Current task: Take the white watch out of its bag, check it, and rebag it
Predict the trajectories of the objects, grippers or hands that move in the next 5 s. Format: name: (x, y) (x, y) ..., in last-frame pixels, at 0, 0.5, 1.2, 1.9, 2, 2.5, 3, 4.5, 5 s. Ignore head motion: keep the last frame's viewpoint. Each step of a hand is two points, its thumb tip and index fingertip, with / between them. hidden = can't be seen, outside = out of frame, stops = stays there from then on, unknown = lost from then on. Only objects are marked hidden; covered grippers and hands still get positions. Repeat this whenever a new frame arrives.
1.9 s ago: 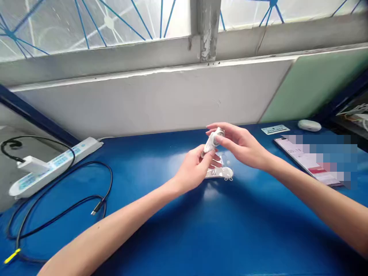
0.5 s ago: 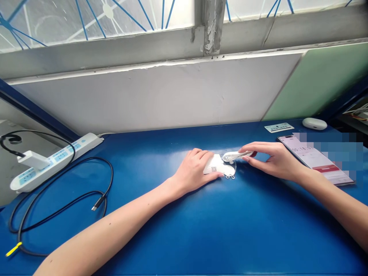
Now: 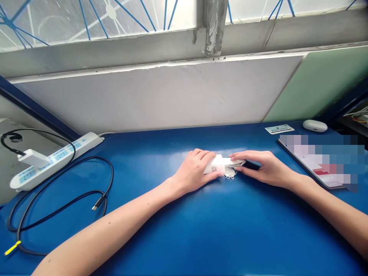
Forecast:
white wristwatch: (235, 163) (230, 163) (226, 163) (224, 163) (224, 163) (225, 164) hidden hidden hidden
right hand: (240, 167)/(232, 162) (238, 169)/(229, 162) (235, 171)/(228, 165) (230, 192)/(224, 175) (230, 190)/(223, 172) (231, 179)/(224, 167) (240, 159)/(238, 161) (233, 169)/(221, 162) (230, 185)/(220, 161)

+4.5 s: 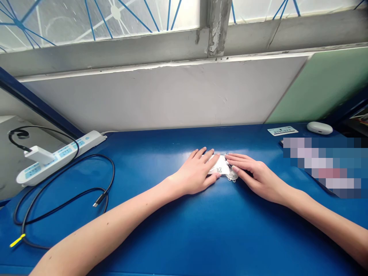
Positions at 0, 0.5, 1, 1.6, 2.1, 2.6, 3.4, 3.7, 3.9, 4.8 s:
white wristwatch: hidden hidden hidden hidden hidden (227, 159) (217, 161) (216, 160) stops
left hand: (221, 177)/(219, 156) (220, 176)/(221, 157) (221, 175)/(222, 157) (222, 173)/(220, 156) (224, 177)/(228, 160) (228, 190)/(217, 139) (223, 187)/(214, 150) (216, 182)/(212, 149) (217, 179)/(210, 148) (213, 178)/(212, 148)
right hand: (234, 170)/(222, 163) (231, 187)/(221, 162) (230, 195)/(222, 161) (240, 163)/(226, 156) (243, 163)/(234, 162) (239, 150)/(235, 155) (229, 184)/(222, 152) (224, 179)/(219, 149) (221, 175)/(216, 147) (229, 177)/(222, 145)

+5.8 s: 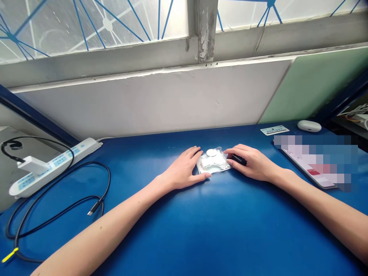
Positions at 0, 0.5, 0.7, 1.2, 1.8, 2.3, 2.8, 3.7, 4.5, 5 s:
left hand: (211, 176)/(204, 153) (209, 179)/(207, 154) (208, 178)/(207, 153) (208, 178)/(205, 154) (209, 178)/(205, 155) (209, 179)/(204, 156) (209, 175)/(206, 153) (206, 174)/(201, 139) (209, 177)/(205, 154) (209, 177)/(206, 155)
right hand: (230, 161)/(223, 156) (228, 167)/(221, 152) (228, 169)/(220, 151) (228, 176)/(219, 152) (228, 176)/(218, 152) (230, 177)/(220, 150) (231, 177)/(219, 151) (228, 158)/(221, 152) (229, 172)/(220, 151) (229, 174)/(220, 151)

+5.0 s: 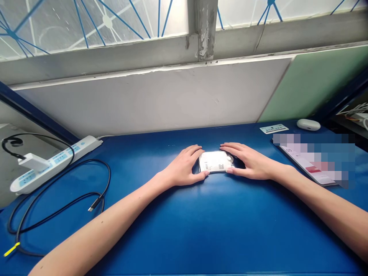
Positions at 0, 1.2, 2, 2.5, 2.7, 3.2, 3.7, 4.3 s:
right hand: (228, 171)/(219, 149) (228, 157)/(218, 148) (231, 156)/(217, 149) (229, 159)/(221, 158) (229, 160)/(220, 157) (228, 163)/(220, 157) (225, 164)/(221, 156) (227, 166)/(223, 158)

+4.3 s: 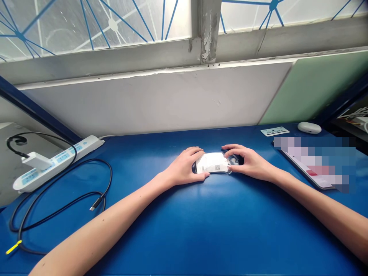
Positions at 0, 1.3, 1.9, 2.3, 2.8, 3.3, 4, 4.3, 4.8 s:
white wristwatch: hidden (230, 158) (230, 159) (235, 158) (233, 157) (239, 140) (235, 156) (243, 141) (210, 140)
clear plastic bag with white label: (214, 163) (215, 161) (215, 162) (215, 162) (214, 162) (217, 162) (205, 159) stops
left hand: (208, 176)/(208, 156) (208, 175)/(207, 157) (208, 175)/(207, 157) (208, 175)/(207, 157) (207, 175)/(206, 157) (207, 175)/(206, 153) (220, 174)/(221, 151) (220, 166)/(220, 172) (224, 156)/(233, 168)
right hand: (227, 168)/(224, 160) (233, 164)/(230, 159) (229, 167)/(222, 155) (235, 166)/(229, 157) (231, 163)/(226, 155) (243, 143)/(238, 138) (234, 160)/(229, 157) (228, 146)/(231, 150) (208, 129)/(194, 133)

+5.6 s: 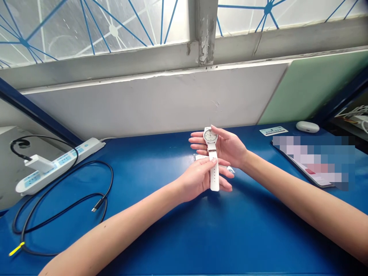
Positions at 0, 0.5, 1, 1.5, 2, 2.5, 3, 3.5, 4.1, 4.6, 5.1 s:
white wristwatch: (210, 140) (211, 139) (213, 137) (211, 136) (215, 131) (215, 135) (214, 136) (215, 129) (209, 136) (210, 143) (210, 145)
left hand: (221, 157)/(229, 166) (215, 158)/(225, 166) (219, 158)/(227, 165) (219, 156)/(222, 157) (226, 161)/(230, 162) (228, 166)/(231, 163) (232, 174)/(233, 165) (222, 160)/(225, 154) (216, 149)/(214, 145) (221, 151)/(222, 156) (222, 149)/(224, 163)
right hand: (209, 127)/(193, 135) (209, 129)/(194, 136) (215, 125)/(197, 132) (209, 128)/(204, 131) (206, 136)/(196, 131) (210, 126)/(195, 133) (214, 121)/(197, 133) (215, 116)/(215, 125) (205, 125)/(199, 132) (203, 135)/(196, 129) (203, 135)/(196, 130)

